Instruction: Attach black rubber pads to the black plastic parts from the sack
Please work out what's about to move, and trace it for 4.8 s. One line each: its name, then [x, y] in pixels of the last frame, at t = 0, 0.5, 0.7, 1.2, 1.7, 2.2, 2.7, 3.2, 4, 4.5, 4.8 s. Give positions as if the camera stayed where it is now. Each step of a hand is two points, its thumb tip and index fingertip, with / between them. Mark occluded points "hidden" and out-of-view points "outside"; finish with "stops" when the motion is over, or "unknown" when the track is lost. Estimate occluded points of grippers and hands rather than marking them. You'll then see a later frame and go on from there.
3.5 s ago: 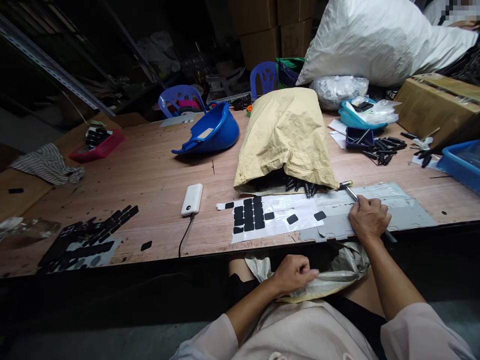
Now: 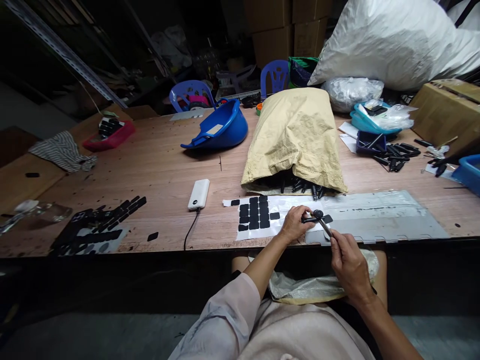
small hammer: [329, 231] [331, 233] [346, 223] [371, 204] [369, 204] [368, 204] [368, 205] [369, 206] [368, 205] [337, 226] [325, 230]
black plastic part: [310, 219] [310, 220] [312, 220] [313, 215] [299, 266] hidden hidden hidden hidden hidden hidden
black plastic part: hidden hidden hidden hidden hidden hidden hidden [281, 187] [308, 219] stops
left hand: [312, 226]/[312, 215] [313, 224]/[313, 220] [311, 225]/[313, 220] [311, 220]/[312, 216] [297, 271]/[299, 269] [320, 257]/[314, 263] [317, 249]/[313, 254] [283, 189]/[283, 187] [309, 224]/[311, 214] [310, 222]/[309, 219] [310, 222]/[309, 218]
right hand: [332, 240]/[326, 230] [336, 240]/[331, 232] [349, 232]/[345, 224] [370, 207]/[372, 206] [369, 208]/[371, 207] [369, 208]/[371, 207] [370, 208]/[371, 208] [369, 208]/[372, 209] [368, 207]/[370, 207] [340, 231]/[335, 222] [328, 238]/[321, 224]

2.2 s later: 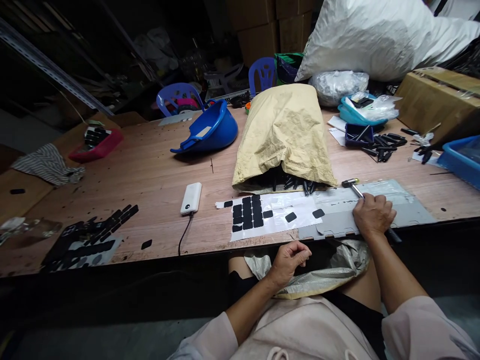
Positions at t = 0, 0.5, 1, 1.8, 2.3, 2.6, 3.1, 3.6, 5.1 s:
small hammer: [359, 195] [360, 196] [361, 197] [359, 196] [330, 219] [318, 224] [324, 223] [358, 201] [355, 199]
black plastic part: hidden hidden [274, 184] [302, 214] [302, 213] [300, 213] [302, 214] [304, 211] hidden
left hand: [313, 251]/[309, 256] [310, 243]/[307, 249] [275, 186]/[276, 184] [304, 219]/[305, 209] [304, 217]/[303, 214] [304, 216]/[303, 213] [304, 217]/[304, 213] [304, 212]/[304, 213] [269, 188]/[268, 183]
right hand: [361, 198]/[363, 198] [361, 198]/[363, 198] [361, 199]/[364, 199] [360, 198]/[362, 198] [332, 223]/[328, 215] [321, 231]/[314, 218] [326, 229]/[321, 216] [360, 204]/[360, 200] [356, 201]/[357, 198]

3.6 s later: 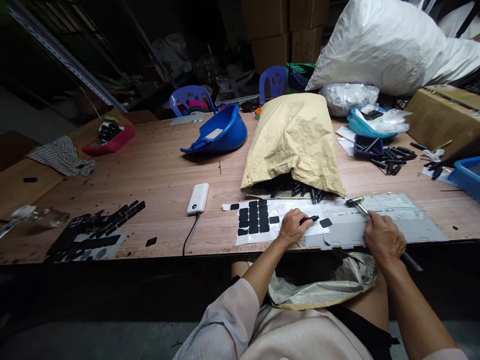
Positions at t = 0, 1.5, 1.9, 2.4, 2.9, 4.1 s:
small hammer: [366, 213] [362, 210] [361, 211] [362, 210] [327, 230] [346, 221]
black plastic part: hidden [275, 191] [297, 209] [307, 218] [307, 220] [311, 219]
left hand: [310, 221]/[310, 221] [276, 193]/[275, 189] [296, 213]/[296, 209] [306, 223]/[305, 219] [309, 224]/[309, 218] [310, 223]/[309, 220]
right hand: [368, 217]/[367, 212] [363, 213]/[364, 210] [363, 214]/[364, 210] [364, 213]/[365, 211] [330, 236]/[324, 227] [348, 228]/[345, 217]

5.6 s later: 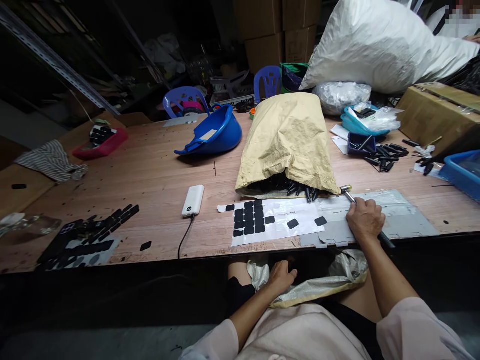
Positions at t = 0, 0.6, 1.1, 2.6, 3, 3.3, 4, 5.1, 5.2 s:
small hammer: [353, 201] [353, 201] [352, 202] [322, 229] [322, 228] [331, 225] [356, 207] stops
black plastic part: hidden [290, 186] [288, 197] [302, 220] [303, 220] [305, 220] [304, 219] hidden hidden
left hand: [294, 272]/[291, 269] [292, 188]/[287, 185] [287, 202]/[285, 200] [306, 224]/[306, 218] [306, 224]/[306, 219] [306, 224]/[306, 219] [305, 221]/[305, 219] [310, 276]/[313, 275] [314, 252]/[316, 253]
right hand: [353, 204]/[355, 202] [353, 204]/[355, 202] [353, 204]/[355, 203] [324, 235]/[318, 223] [325, 237]/[318, 222] [335, 231]/[330, 217] [357, 209]/[357, 204] stops

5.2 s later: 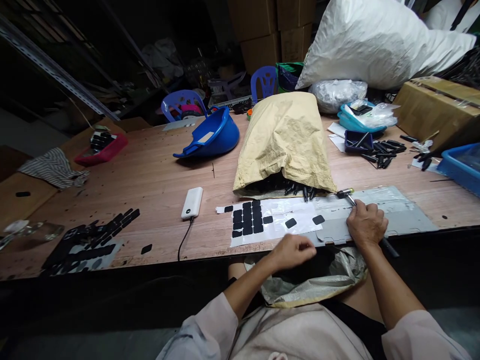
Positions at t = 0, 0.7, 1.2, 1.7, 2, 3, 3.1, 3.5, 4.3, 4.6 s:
small hammer: [353, 204] [353, 204] [353, 205] [346, 213] [320, 229] [346, 215] [358, 208] [350, 200] stops
black plastic part: hidden [282, 201] [304, 218] [306, 218] [302, 219] [307, 220] [307, 219] [306, 219] [316, 276] hidden
left hand: [312, 250]/[315, 251] [283, 205]/[282, 203] [303, 223]/[302, 218] [305, 222]/[304, 218] [305, 222]/[305, 218] [305, 224]/[305, 219] [305, 224]/[305, 219] [304, 223]/[304, 219] [312, 279]/[314, 277] [291, 272]/[290, 265]
right hand: [354, 209]/[356, 202] [354, 209]/[355, 203] [353, 209]/[356, 203] [347, 217]/[343, 209] [323, 234]/[318, 226] [345, 217]/[345, 209] [356, 211]/[357, 205] [351, 201]/[352, 199] stops

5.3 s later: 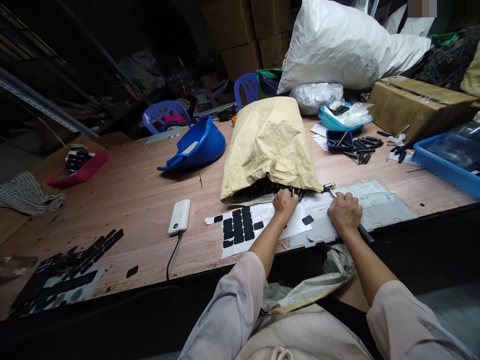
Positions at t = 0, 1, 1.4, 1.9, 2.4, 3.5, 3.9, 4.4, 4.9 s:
small hammer: [335, 197] [340, 196] [313, 231] [304, 232] [326, 219] [336, 196] stops
black plastic part: [293, 192] [293, 222] [292, 221] [290, 222] [293, 220] [312, 274] hidden hidden hidden
left hand: [295, 195]/[293, 198] [294, 226]/[293, 220] [294, 224]/[294, 218] [294, 224]/[295, 219] [294, 225]/[295, 219] [309, 276]/[311, 276] [295, 280]/[295, 273] [246, 193]/[247, 196] [249, 206]/[248, 208]
right hand: [336, 200]/[337, 197] [339, 198]/[340, 195] [315, 235]/[310, 228] [306, 235]/[300, 223] [326, 222]/[323, 211] [336, 199]/[338, 194] stops

